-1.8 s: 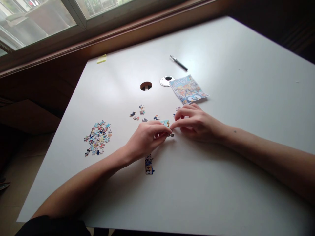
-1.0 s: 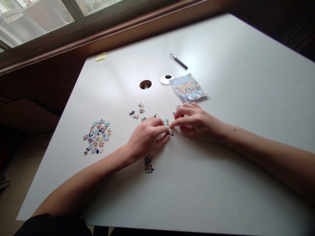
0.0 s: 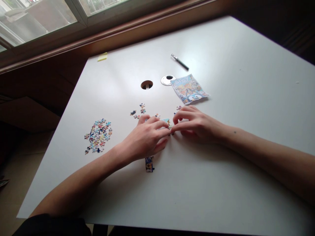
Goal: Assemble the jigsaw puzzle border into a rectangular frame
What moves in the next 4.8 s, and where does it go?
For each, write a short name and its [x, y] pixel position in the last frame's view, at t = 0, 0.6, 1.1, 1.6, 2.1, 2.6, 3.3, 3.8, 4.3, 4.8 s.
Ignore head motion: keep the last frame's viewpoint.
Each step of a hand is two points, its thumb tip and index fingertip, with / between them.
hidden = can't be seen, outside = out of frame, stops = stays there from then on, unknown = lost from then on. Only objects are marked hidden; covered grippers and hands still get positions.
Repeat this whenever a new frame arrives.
left hand: [168, 139]/[172, 135] [168, 139]/[172, 135] [167, 139]/[171, 135] [167, 138]/[170, 136] [167, 137]/[171, 135] [168, 137]/[171, 135] [168, 137]/[171, 136] [167, 137]/[170, 136] [132, 115]/[135, 116] [128, 118]/[134, 114]

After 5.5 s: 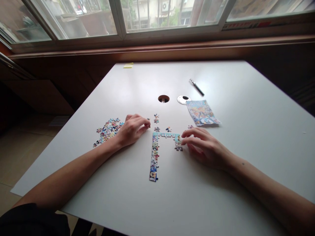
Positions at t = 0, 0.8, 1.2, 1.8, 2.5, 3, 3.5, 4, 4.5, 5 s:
small pinkish jigsaw piece: [148, 127] [148, 127] [146, 127] [146, 123] [161, 133] hidden hidden hidden hidden hidden
left hand: [148, 126]/[149, 127] [146, 124]/[148, 122] [144, 127]/[145, 127] [146, 122]/[146, 125] [158, 136]/[161, 132] [151, 128]/[156, 128] [150, 129]/[153, 128] [150, 128]/[153, 129] [161, 135]/[162, 129] [160, 136]/[161, 129]

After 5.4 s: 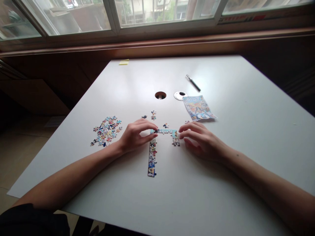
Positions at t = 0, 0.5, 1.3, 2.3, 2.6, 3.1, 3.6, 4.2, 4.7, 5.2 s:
small dark blue patterned jigsaw edge piece: [156, 131] [159, 134] [165, 138] [171, 144] [170, 149] [173, 148] [173, 149] [176, 148] stops
left hand: [157, 135]/[158, 131] [161, 138]/[161, 135] [164, 141]/[164, 139] [171, 148]/[174, 144] [171, 151]/[170, 148] [169, 149]/[174, 149] [170, 151]/[174, 150] [173, 151]/[175, 149] [171, 151]/[177, 150] [171, 150]/[177, 151]

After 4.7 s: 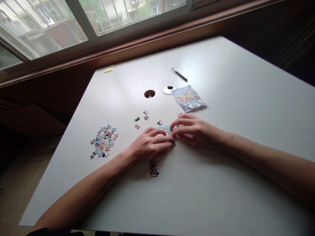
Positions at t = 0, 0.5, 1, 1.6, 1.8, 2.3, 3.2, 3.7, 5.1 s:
small dark blue patterned jigsaw edge piece: [174, 144] [174, 144] [174, 144] [175, 147] [173, 150] [171, 149] [175, 142] [176, 143] hidden

